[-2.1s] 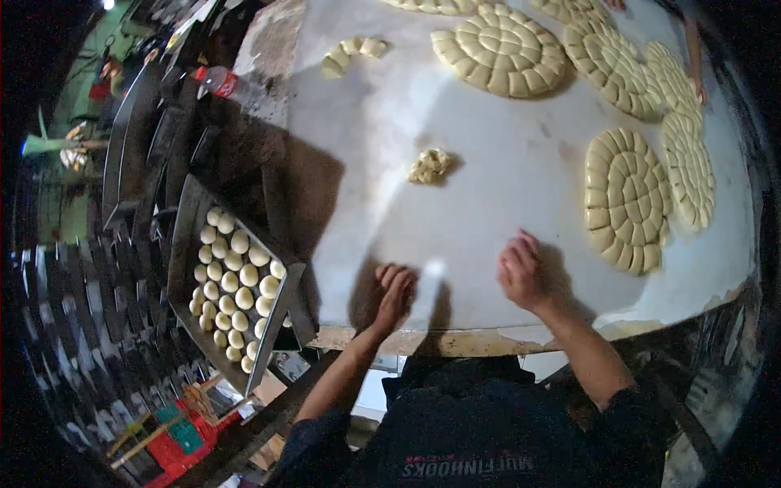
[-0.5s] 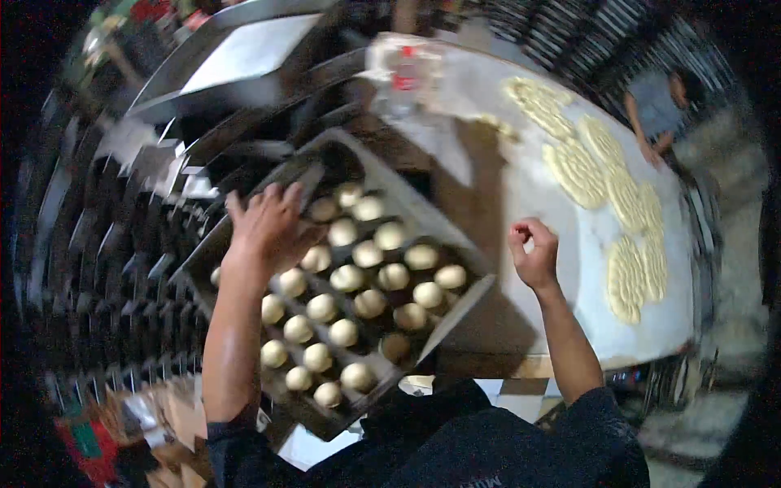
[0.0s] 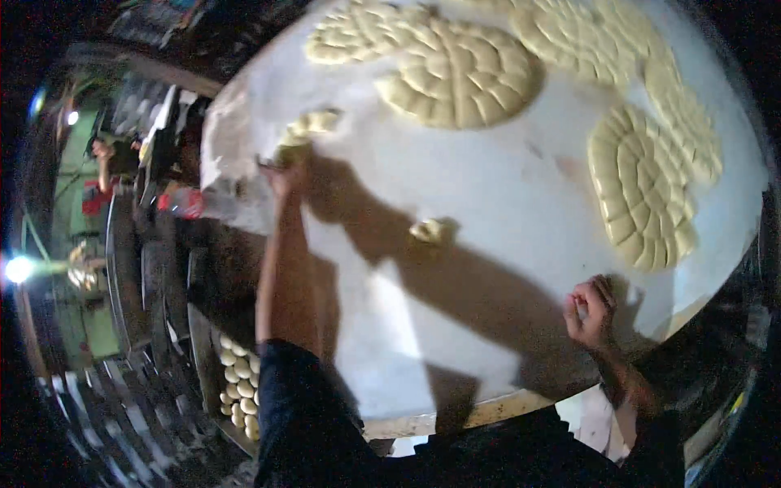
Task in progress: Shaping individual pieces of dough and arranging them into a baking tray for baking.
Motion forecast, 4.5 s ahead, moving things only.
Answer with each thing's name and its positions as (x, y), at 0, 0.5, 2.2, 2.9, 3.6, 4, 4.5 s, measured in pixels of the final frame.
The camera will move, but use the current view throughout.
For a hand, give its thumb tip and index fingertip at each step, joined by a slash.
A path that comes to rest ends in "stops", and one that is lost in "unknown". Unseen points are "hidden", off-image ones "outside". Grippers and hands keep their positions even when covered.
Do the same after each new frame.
dough piece: (288, 155) (305, 257) (399, 329) (428, 341) (408, 425) (396, 376) (384, 317)
dough piece: (297, 134) (309, 244) (561, 268) (519, 309) (458, 414) (561, 313) (564, 290)
left hand: (293, 148)/(282, 144) (319, 251)/(309, 247) (406, 326)/(401, 324) (443, 330)/(441, 321) (436, 415)/(439, 393) (444, 256)/(406, 224) (404, 299)/(390, 292)
right hand: (571, 297)/(576, 296) (528, 269)/(536, 272) (537, 274)/(539, 265) (513, 298)/(513, 293) (440, 396)/(458, 395) (540, 299)/(552, 301) (546, 283)/(552, 278)

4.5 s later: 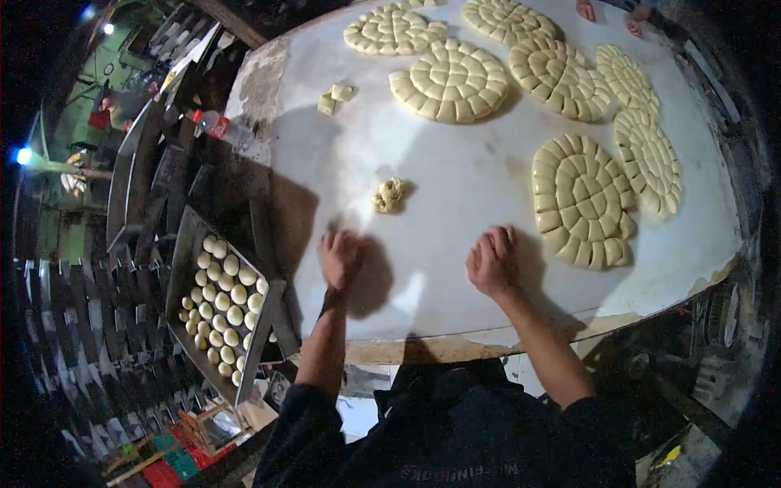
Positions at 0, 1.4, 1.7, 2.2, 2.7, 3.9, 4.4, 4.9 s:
dough piece: (343, 249) (187, 294) (185, 294) stops
dough piece: (489, 259) (155, 286) (178, 285) (184, 271) stops
dough piece: (327, 105) (327, 105) (327, 105) (327, 105) (311, 132) (328, 277) (322, 309) (319, 315)
dough piece: (342, 91) (342, 91) (342, 91) (342, 91) (322, 123) (512, 300) (481, 279) (477, 253)
left hand: (362, 243)/(353, 235) (201, 281)/(199, 276) (189, 277)/(186, 270) (338, 137)/(317, 126) (294, 130)/(300, 130) (361, 265)/(339, 248) (344, 298)/(339, 287) (337, 308)/(335, 298)
right hand: (477, 253)/(482, 248) (168, 276)/(157, 267) (208, 244)/(199, 238) (494, 273)/(493, 270) (487, 257)/(492, 255) (496, 292)/(504, 279) (474, 279)/(476, 271) (474, 250)/(475, 244)

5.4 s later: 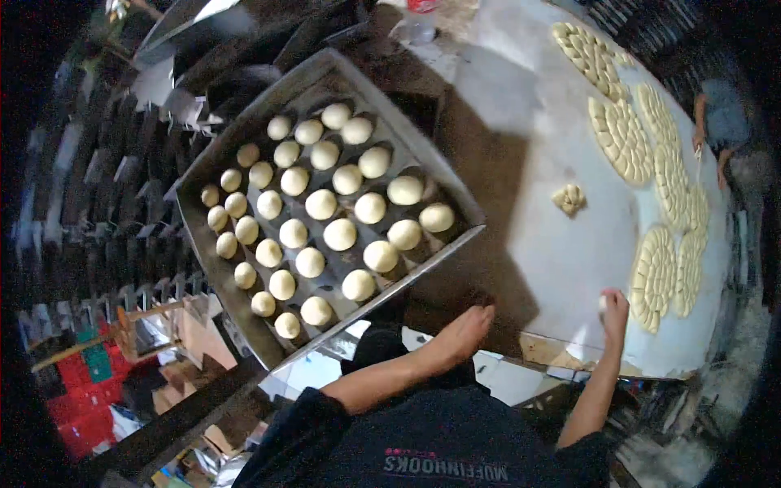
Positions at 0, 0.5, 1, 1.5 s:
dough piece: (478, 321) (321, 131) (297, 106) (297, 106)
dough piece: (604, 304) (379, 61) (323, 93) (323, 93)
empty metal baking tray: (201, 17) (211, 17) (220, 17) (230, 17)
left hand: (470, 335)/(488, 316) (313, 119)/(306, 109) (242, 15)/outside (191, 89)/(198, 95)
right hand: (603, 290)/(602, 290) (365, 79)/(387, 32) (544, 222)/(551, 211) (657, 389)/(657, 390)

